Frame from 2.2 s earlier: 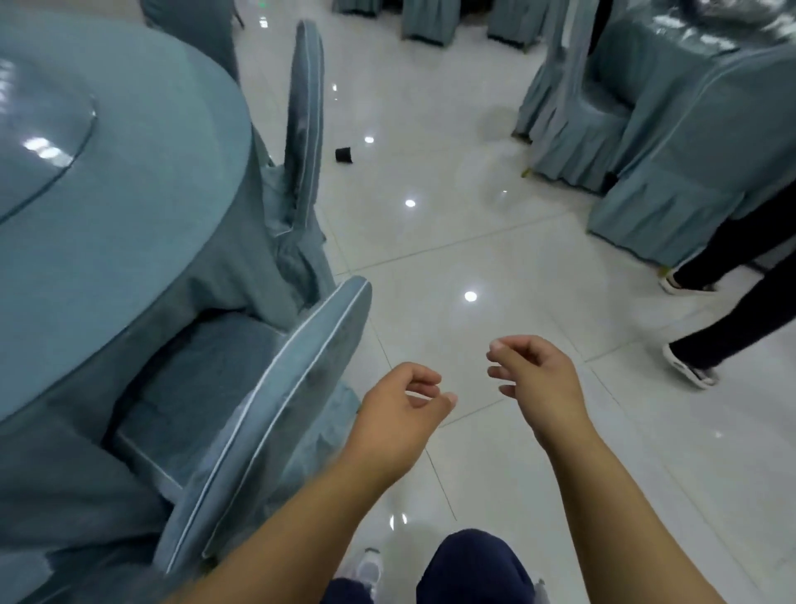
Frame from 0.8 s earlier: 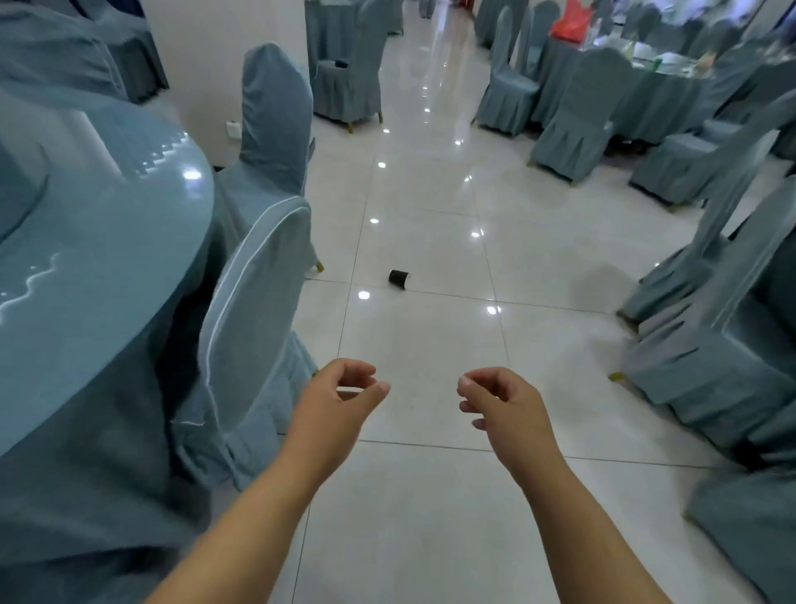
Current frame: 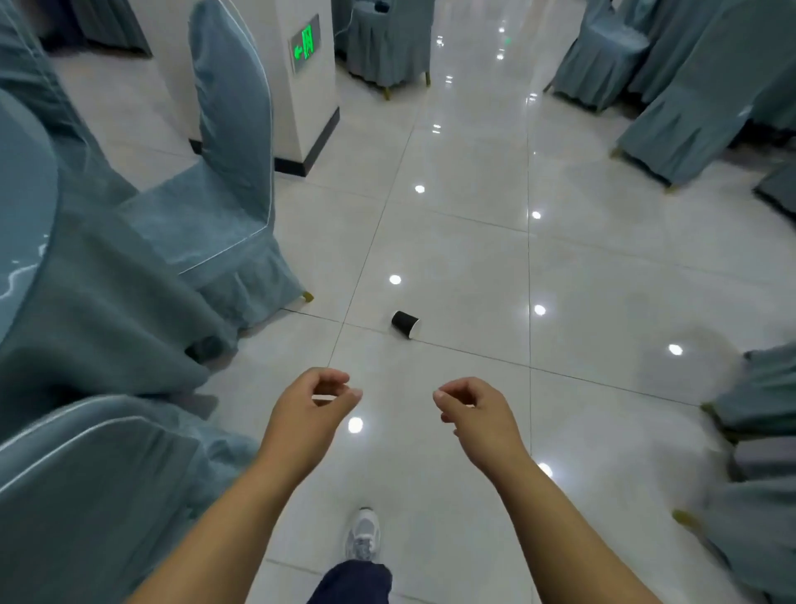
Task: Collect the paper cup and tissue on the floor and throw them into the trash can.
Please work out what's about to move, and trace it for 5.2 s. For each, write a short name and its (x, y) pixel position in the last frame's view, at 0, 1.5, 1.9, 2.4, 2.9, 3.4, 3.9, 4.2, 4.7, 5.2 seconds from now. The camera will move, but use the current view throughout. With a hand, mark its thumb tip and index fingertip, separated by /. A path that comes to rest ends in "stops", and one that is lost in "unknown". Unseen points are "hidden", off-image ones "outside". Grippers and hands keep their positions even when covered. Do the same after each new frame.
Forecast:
black ribbed paper cup: (404, 324) (404, 324) (409, 324) (419, 291) (401, 176) (367, 67) outside outside outside outside
left hand: (354, 385)/(348, 375) (407, 282)/(402, 277) (412, 289)/(406, 284) (409, 285)/(406, 278) (408, 185)/(396, 162) (380, 76)/(360, 48) outside outside outside outside
right hand: (438, 390)/(439, 394) (409, 326)/(422, 313) (409, 331)/(417, 316) (420, 287)/(432, 286) (402, 148)/(400, 161) (397, 58)/(396, 58) outside outside outside outside

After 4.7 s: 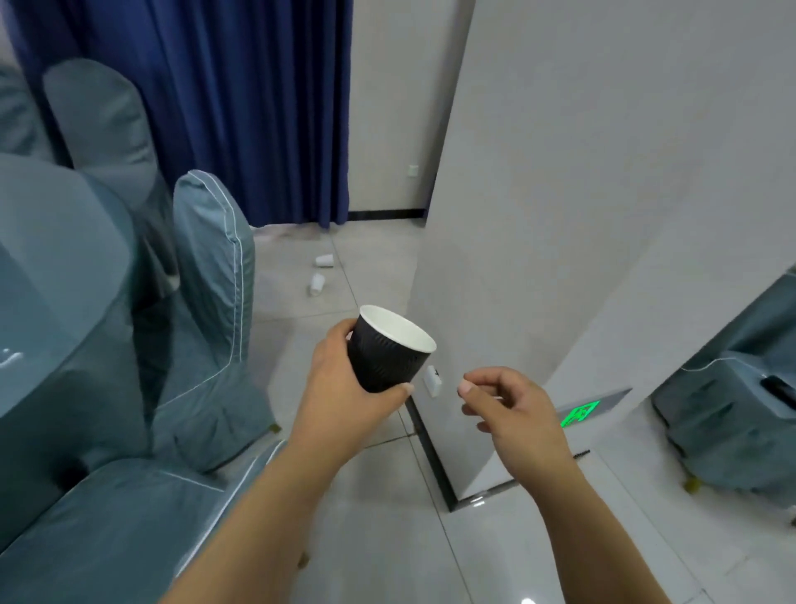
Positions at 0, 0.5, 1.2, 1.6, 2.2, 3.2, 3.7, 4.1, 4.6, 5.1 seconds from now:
black ribbed paper cup: (387, 352) (378, 256) (314, 193) (317, 189) (306, 175) (298, 251) (298, 264) (294, 263) (299, 260) (306, 257)
white paper cup with print: (317, 284) (317, 284) (317, 284) (317, 284) (317, 284) (317, 284) (310, 274) (299, 252) (302, 255) (308, 251)
left hand: (410, 384)/(365, 315) (398, 267)/(365, 236) (328, 197)/(300, 184) (329, 191)/(306, 182) (315, 175)/(296, 172) (304, 253)/(292, 249) (301, 267)/(293, 262) (299, 267)/(290, 262) (304, 263)/(295, 256) (311, 261)/(300, 247)
right hand: (460, 383)/(463, 381) (432, 251)/(432, 251) (348, 184)/(348, 186) (346, 179)/(346, 179) (337, 172)/(338, 174) (320, 260)/(323, 262) (312, 271)/(316, 270) (305, 252)/(308, 255) (306, 247)/(309, 249) (329, 259)/(333, 261)

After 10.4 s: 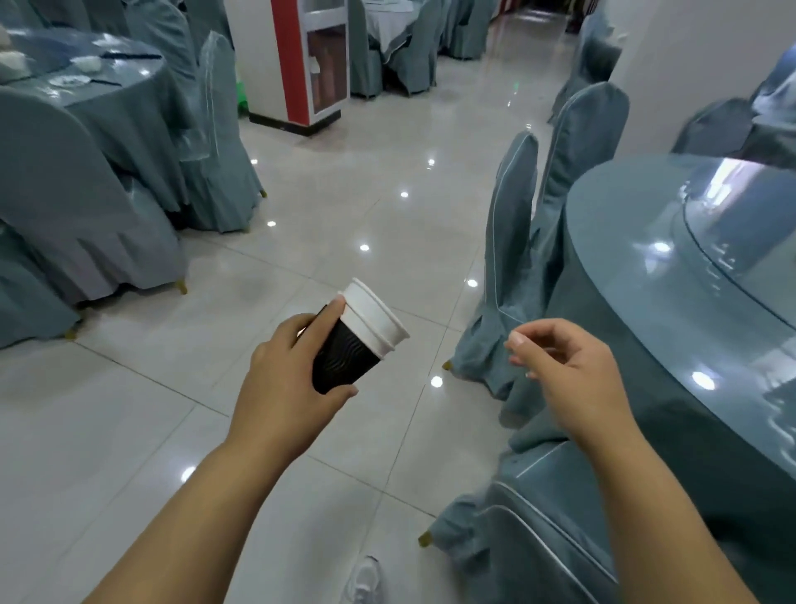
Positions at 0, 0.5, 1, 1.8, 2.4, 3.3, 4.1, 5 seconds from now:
black ribbed paper cup: (343, 356) (306, 203) (339, 130) (395, 73) (444, 62) (516, 51) (569, 90) (557, 178)
white paper cup with print: (368, 324) (326, 187) (357, 119) (407, 67) (454, 58) (524, 48) (576, 91) (562, 179)
white paper cup: (379, 311) (334, 181) (364, 114) (411, 65) (458, 56) (527, 47) (579, 91) (564, 179)
left hand: (355, 387)/(335, 295) (312, 225)/(308, 163) (339, 148)/(348, 102) (395, 85)/(402, 56) (444, 72)/(452, 50) (514, 58)/(523, 42) (566, 97)/(577, 85) (555, 181)/(563, 175)
right hand: (511, 337)/(511, 340) (405, 193)/(404, 193) (402, 148)/(400, 148) (433, 86)/(433, 88) (473, 77)/(473, 78) (530, 64)/(530, 65) (580, 115)/(579, 117) (538, 201)/(545, 202)

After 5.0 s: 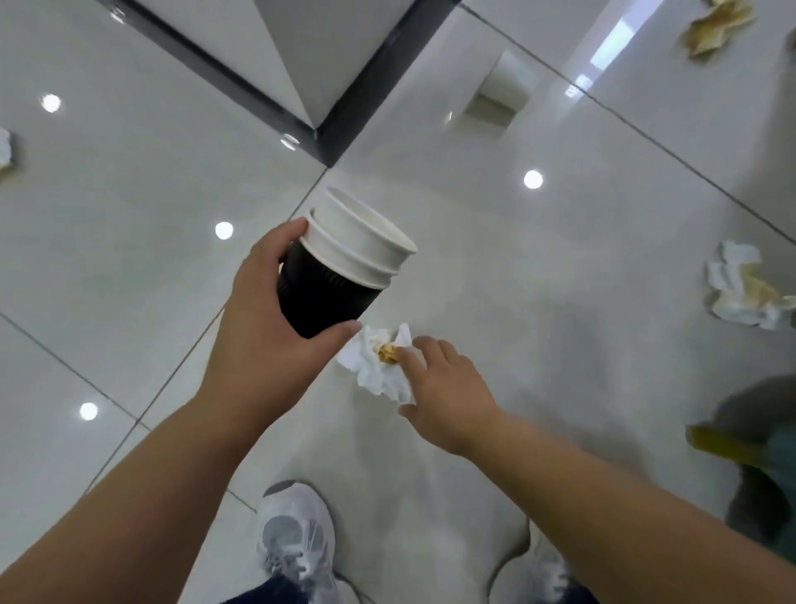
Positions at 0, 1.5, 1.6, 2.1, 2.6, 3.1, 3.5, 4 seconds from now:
black ribbed paper cup: (325, 289) (782, 128) outside outside outside outside outside outside
white paper cup with print: (351, 253) outside outside outside outside outside outside outside
white paper cup: (364, 230) outside outside outside outside outside outside outside
crumpled stained white tissue: (379, 361) (696, 302) (702, 284) (772, 86) (725, 10) (679, 61) outside outside
brown-stained tissue: (718, 25) (718, 25) (718, 25) (718, 25) (718, 25) (718, 25) outside outside
left hand: (359, 323)/(308, 214) (745, 199)/outside outside outside outside outside outside outside
right hand: (396, 399)/(395, 340) (701, 305)/(703, 278) (716, 295)/(707, 274) outside outside (703, 58)/(699, 17) outside outside

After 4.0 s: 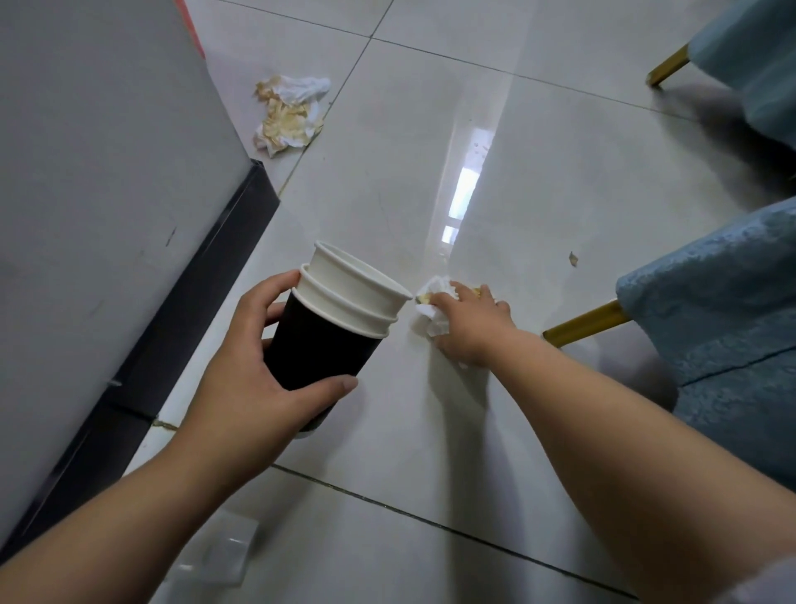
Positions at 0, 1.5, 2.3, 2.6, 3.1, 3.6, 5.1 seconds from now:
black ribbed paper cup: (318, 352) outside (140, 526) (240, 426) hidden hidden hidden
white paper cup with print: (346, 306) outside (179, 473) (276, 386) hidden hidden hidden
white paper cup: (358, 280) (19, 535) (196, 441) (297, 365) hidden hidden hidden
crumpled stained white tissue: (435, 309) hidden (403, 405) (417, 353) hidden hidden hidden
small white paper cup: (218, 548) (203, 546) (360, 384) (348, 317) hidden hidden hidden
left hand: (358, 385)/(304, 274) outside (193, 572)/(136, 435) (277, 467)/(230, 346) unknown
right hand: (435, 332)/(431, 295) (167, 584)/(134, 515) (370, 404)/(368, 392) (372, 338)/(374, 329) unknown

